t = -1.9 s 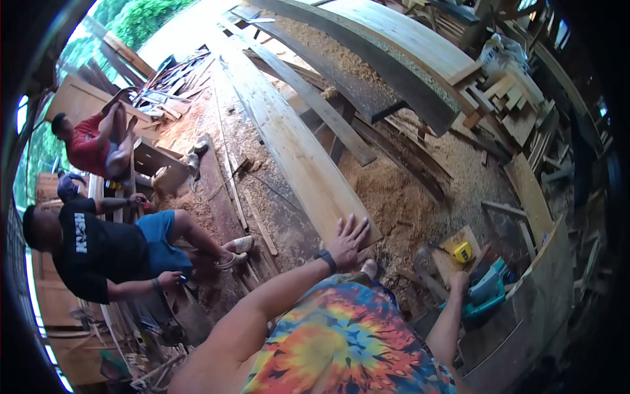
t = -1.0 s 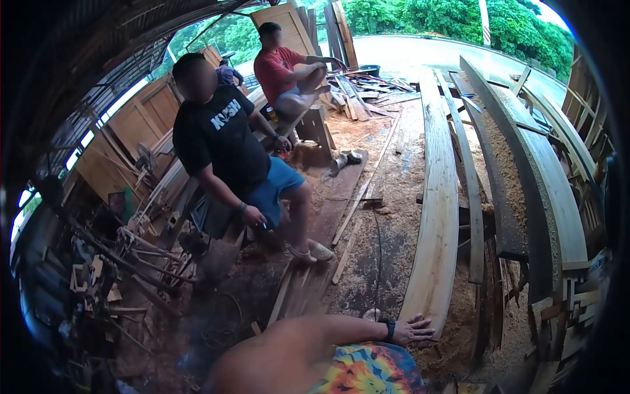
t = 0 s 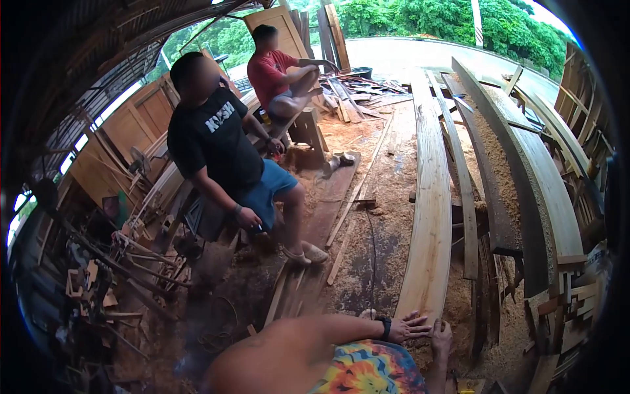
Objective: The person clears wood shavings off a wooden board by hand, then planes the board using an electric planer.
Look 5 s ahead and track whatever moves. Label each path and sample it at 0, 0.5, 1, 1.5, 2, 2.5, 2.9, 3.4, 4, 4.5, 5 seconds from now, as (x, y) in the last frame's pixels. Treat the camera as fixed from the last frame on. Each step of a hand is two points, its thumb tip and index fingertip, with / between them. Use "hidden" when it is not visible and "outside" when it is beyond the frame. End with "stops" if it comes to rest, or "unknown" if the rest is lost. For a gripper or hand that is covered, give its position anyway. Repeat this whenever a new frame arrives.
long pale wooden board: (433, 195) (433, 193) (435, 198) (437, 200) (438, 196) (433, 210) (407, 207) (403, 181) (388, 172) (413, 181) (435, 195)
left hand: (410, 340)/(429, 333) (404, 344)/(425, 335) (414, 331)/(425, 308) (403, 296)/(391, 302) (408, 300)/(396, 308) (415, 307)/(399, 307) (375, 298)/(365, 305) (361, 289)/(357, 294) (338, 268)/(328, 277) (398, 271)/(383, 285) (405, 328)/(408, 337)
right hand: (439, 318)/(442, 322) (441, 308)/(436, 315) (440, 308)/(433, 320) (439, 309)/(433, 319) (436, 311)/(432, 321) (440, 308)/(432, 320) (396, 308)/(394, 322) (383, 301)/(381, 313) (352, 285)/(356, 295) (416, 286)/(412, 290) (421, 341)/(434, 345)

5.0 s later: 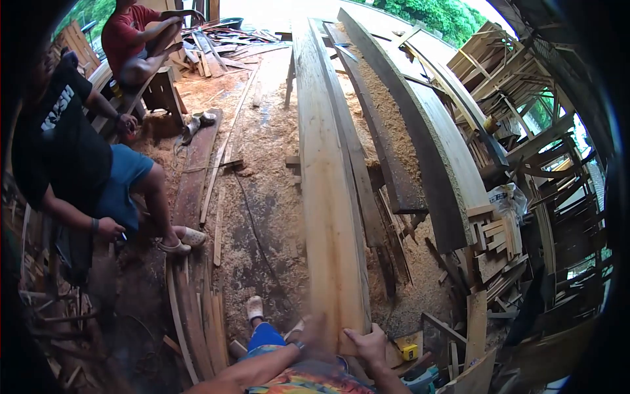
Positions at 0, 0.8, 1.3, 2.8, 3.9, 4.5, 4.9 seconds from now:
long pale wooden board: (326, 165) (320, 186) (300, 62) stops
handful of wood shavings: hidden hidden hidden (411, 196) (388, 102) (388, 114) (376, 93)
left hand: (321, 313)/(326, 317) (318, 269)/(328, 278) (334, 334)/(349, 309) (221, 204)/(216, 205) (240, 83)/(233, 88) (240, 88)/(235, 93) (235, 69)/(231, 74)
right hand: (348, 331)/(363, 329) (322, 283)/(347, 266) (332, 349)/(361, 335) (400, 199)/(421, 204) (383, 99)/(397, 104) (389, 114)/(397, 114) (375, 87)/(377, 99)

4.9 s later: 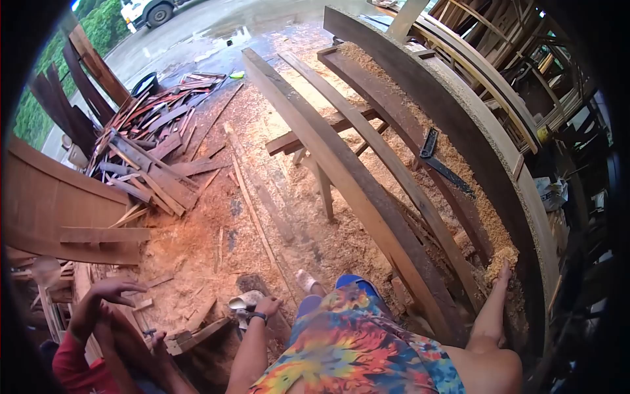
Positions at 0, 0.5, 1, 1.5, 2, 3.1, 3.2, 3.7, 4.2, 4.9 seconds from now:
handful of wood shavings: (503, 258) (467, 228) (432, 220) (338, 123) (254, 51) (255, 57) (241, 48) (272, 70) (308, 97) (407, 223)
left hand: (283, 300)/(278, 301) (256, 217)/(252, 218) (200, 187)/(199, 195) (214, 127)/(213, 134) (196, 121)/(194, 126) (204, 128)/(203, 134) (214, 118)/(214, 124) (231, 72)/(235, 73) (300, 91)/(314, 87) (402, 231)/(417, 220)
right hand: (505, 255)/(502, 261) (469, 223)/(468, 220) (426, 216)/(438, 215) (327, 125)/(339, 118) (249, 56)/(260, 46) (250, 61)/(262, 51) (237, 52)/(248, 43) (267, 72)/(277, 65) (293, 95)/(310, 96) (386, 214)/(401, 216)

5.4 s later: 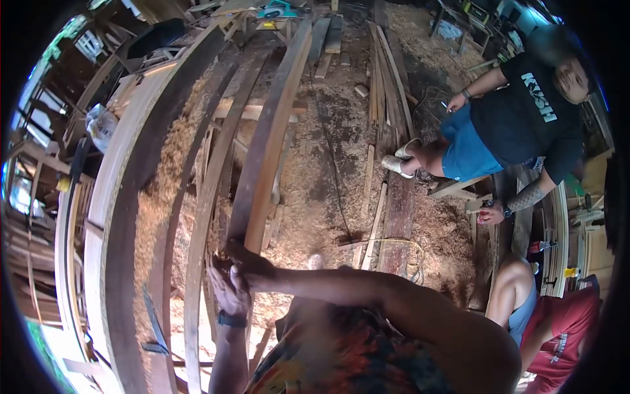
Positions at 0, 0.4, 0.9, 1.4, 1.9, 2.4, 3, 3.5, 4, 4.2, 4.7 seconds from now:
handful of wood shavings: (222, 259) (248, 148) (281, 61) (298, 25) (288, 38) (276, 53) (299, 17) (302, 17) (283, 42) (269, 78) (281, 80)
left hand: (233, 268)/(213, 257) (259, 149)/(240, 145) (289, 61)/(273, 61) (304, 24)/(291, 28) (309, 4)/(293, 8) (283, 41)/(273, 52) (305, 11)/(294, 17) (302, 22)/(292, 27) (323, 28)/(309, 33) (339, 49)/(335, 59) (342, 56)/(342, 68)
right hand: (237, 256)/(223, 256) (251, 169)/(243, 151) (284, 69)/(278, 61) (299, 31)/(295, 26) (305, 21)/(299, 18) (292, 52)/(280, 55) (309, 20)/(299, 21) (308, 20)/(300, 18) (288, 42)/(278, 43) (274, 76)/(261, 80) (285, 77)/(272, 82)

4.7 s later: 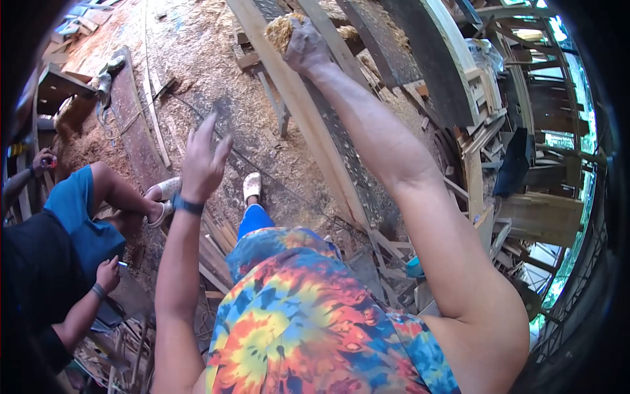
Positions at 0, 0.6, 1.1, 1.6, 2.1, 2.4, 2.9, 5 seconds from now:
handful of wood shavings: (283, 33) (360, 187) (380, 231) (390, 210) hidden hidden hidden hidden
teal electric planer: (414, 266) (414, 266) (414, 266) (414, 266) (414, 266) (429, 252) (429, 252) hidden
left hand: (229, 139)/(213, 115) (348, 148)/(345, 123) (378, 218)/(375, 190) (362, 255)/(362, 231) (255, 294)/(246, 297) (268, 290)/(262, 288) (271, 273)/(261, 276) (277, 287)/(274, 285)
right hand: (283, 39)/(292, 22) (367, 195)/(364, 174) (374, 238)/(381, 232) (381, 217)/(388, 207) (431, 258)/(435, 256) (438, 260)/(454, 257) (439, 262)/(454, 258) (439, 244)/(456, 239)

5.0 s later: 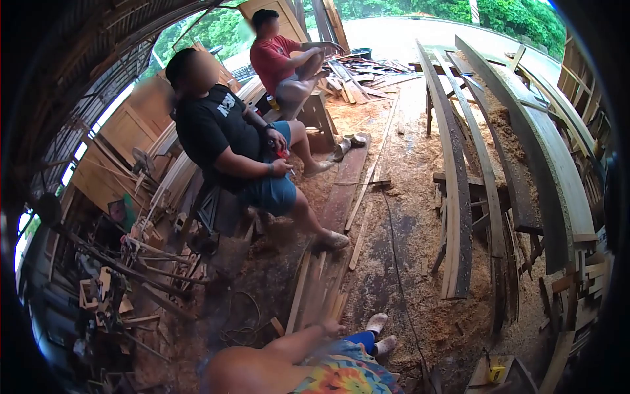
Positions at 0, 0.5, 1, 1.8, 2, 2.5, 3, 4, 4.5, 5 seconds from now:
teal electric planer: hidden outside outside (485, 324) (470, 303) (466, 249) (452, 134) (461, 292) (459, 173) hidden
black power cord: (399, 281) (399, 281) (399, 281) (401, 347) (374, 328) (375, 312) (389, 238) (386, 312) (382, 263) hidden
left hand: (342, 332)/(341, 332) (343, 324)/(336, 329) (375, 317)/(368, 315) (395, 329)/(393, 323) (366, 310)/(366, 306) (368, 296)/(364, 298) (391, 234)/(385, 241) (388, 294)/(382, 295) (388, 250)/(381, 256) unknown
right hand: (493, 393)/(513, 390) outside outside (516, 327)/(496, 322) (494, 304)/(479, 304) (485, 231)/(474, 242) (454, 101)/(453, 113) (483, 295)/(467, 302) (468, 143)/(463, 158) unknown

